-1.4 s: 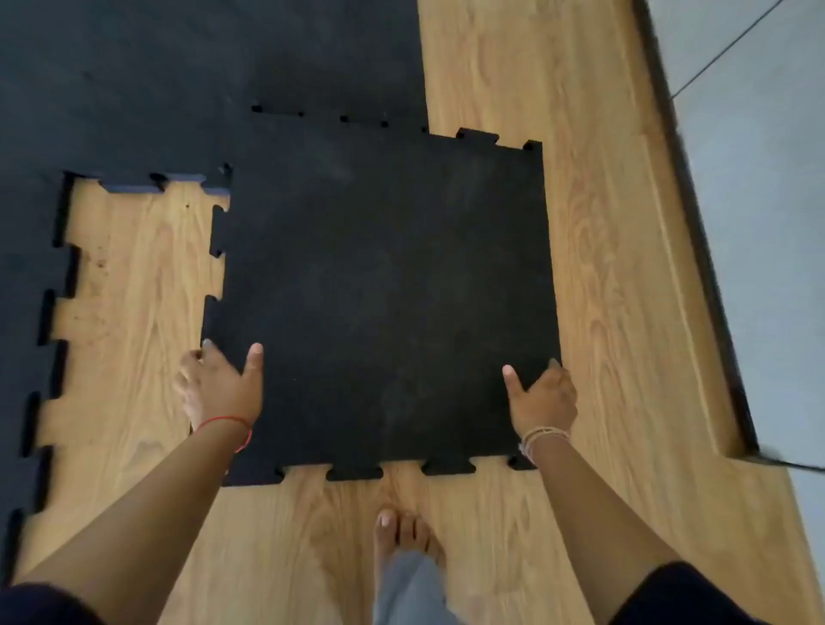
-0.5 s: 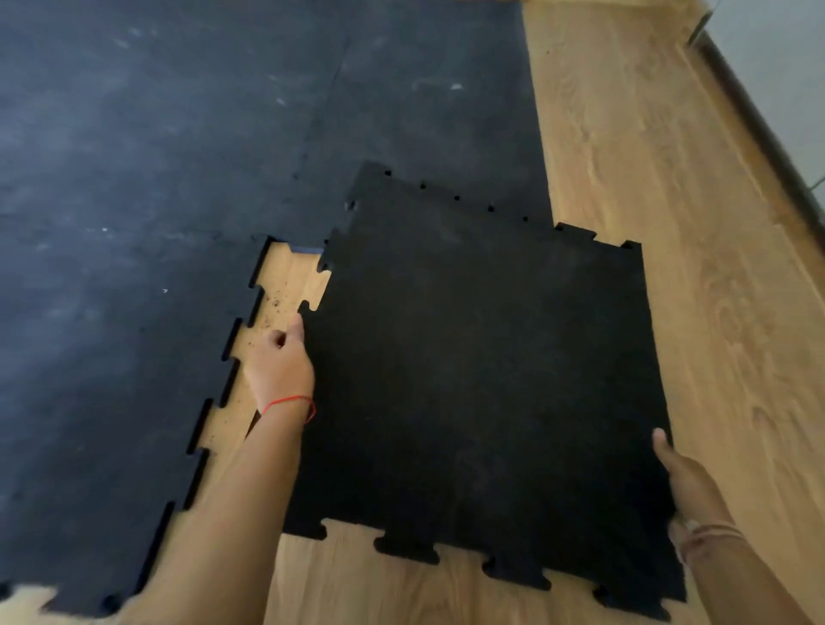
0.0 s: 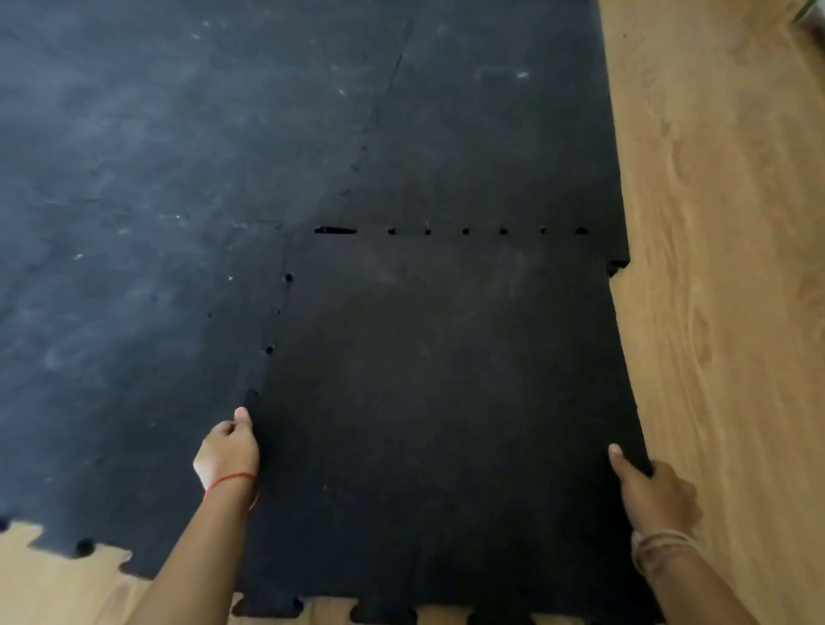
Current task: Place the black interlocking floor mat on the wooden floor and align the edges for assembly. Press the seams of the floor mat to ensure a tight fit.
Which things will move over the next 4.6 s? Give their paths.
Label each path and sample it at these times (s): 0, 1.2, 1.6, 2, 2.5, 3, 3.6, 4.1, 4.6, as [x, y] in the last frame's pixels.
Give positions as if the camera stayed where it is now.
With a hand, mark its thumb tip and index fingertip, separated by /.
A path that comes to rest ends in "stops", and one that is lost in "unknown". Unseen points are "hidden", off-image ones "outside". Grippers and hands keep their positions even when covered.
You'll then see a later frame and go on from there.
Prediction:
black interlocking floor mat tile: [445, 402] [449, 417] [453, 430] [463, 423] [427, 429] [398, 413] [397, 412] [394, 409] [394, 402]
left hand: [234, 406]/[249, 437] [246, 409]/[249, 439] [244, 427]/[243, 458] [242, 416]/[245, 445] [239, 564]/[205, 580] [230, 556]/[193, 569] [228, 533]/[197, 533] stops
right hand: [614, 444]/[651, 466] [626, 479]/[646, 505] [638, 507]/[650, 529] [645, 524]/[661, 522] [280, 428]/[273, 386] [248, 445]/[246, 407] [239, 427]/[254, 396] [253, 422]/[258, 396] [257, 404]/[261, 357]

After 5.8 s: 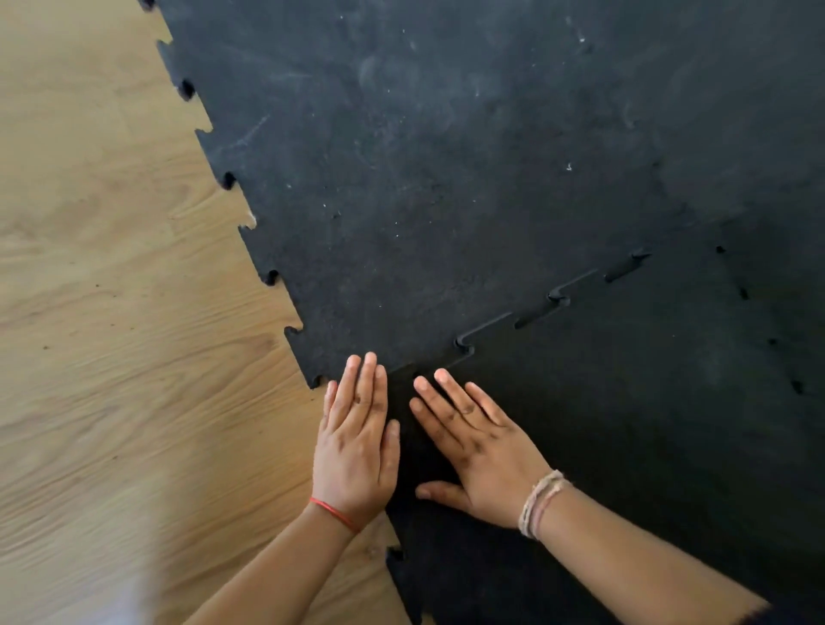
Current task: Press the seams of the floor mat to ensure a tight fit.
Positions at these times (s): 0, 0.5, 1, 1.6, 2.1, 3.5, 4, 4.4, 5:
left hand: [393, 418]/[379, 364] [336, 340]/[283, 312] [430, 371]/[406, 318] [503, 397]/[485, 343] [515, 393]/[487, 345] [471, 417]/[450, 360] [610, 328]/[616, 269] [598, 334]/[584, 289] [602, 334]/[586, 283]
right hand: [418, 485]/[419, 397] [443, 317]/[502, 283] [449, 394]/[499, 337] [526, 438]/[587, 331] [519, 428]/[573, 320] [512, 375]/[561, 312] [599, 301]/[664, 243] [620, 287]/[684, 235] [685, 257]/[744, 251]

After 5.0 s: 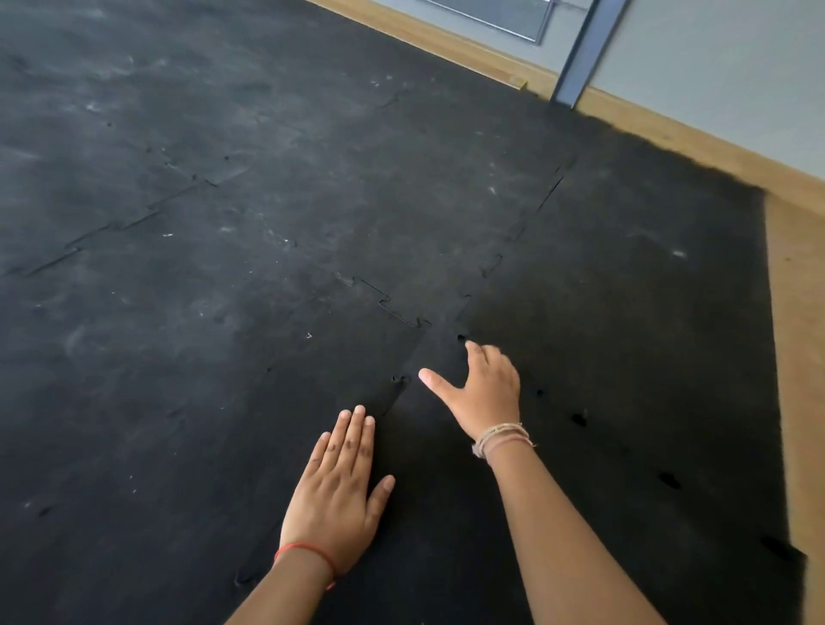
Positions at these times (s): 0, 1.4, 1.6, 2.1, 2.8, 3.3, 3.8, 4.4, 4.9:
left hand: [388, 476]/[363, 428] [387, 485]/[376, 449] [384, 473]/[375, 439] [385, 492]/[367, 439] [408, 470]/[385, 440] [439, 431]/[425, 378] [461, 368]/[453, 328] [544, 448]/[539, 393] [544, 447]/[536, 388]
right hand: [424, 368]/[471, 338] [458, 309]/[446, 316] [442, 323]/[444, 321] [382, 431]/[408, 370] [414, 387]/[447, 332] [450, 409]/[500, 368] [456, 411]/[499, 370] [542, 500]/[595, 427] [538, 491]/[577, 418]

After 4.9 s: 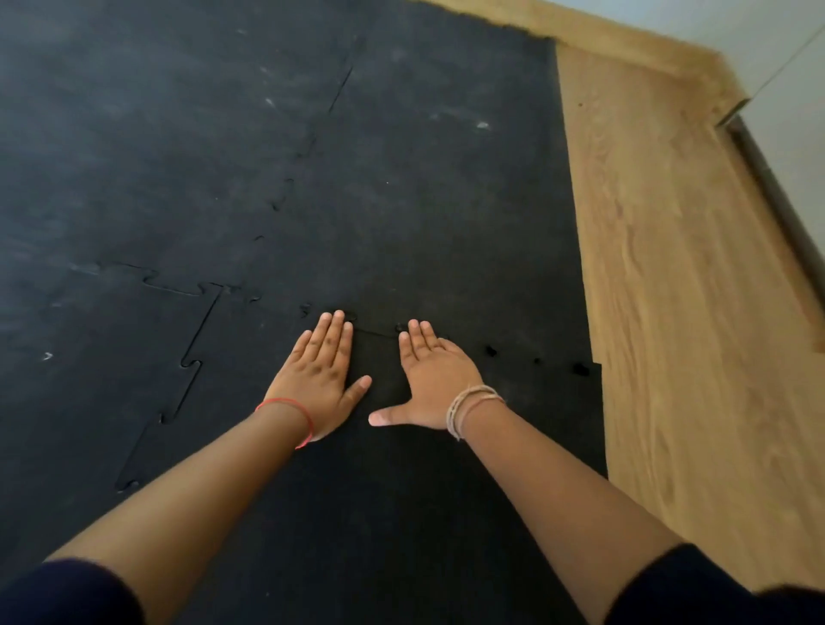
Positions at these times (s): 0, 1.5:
left hand: [368, 369]/[345, 313] [452, 389]/[431, 331]
right hand: [370, 414]/[401, 327] [477, 418]/[529, 355]

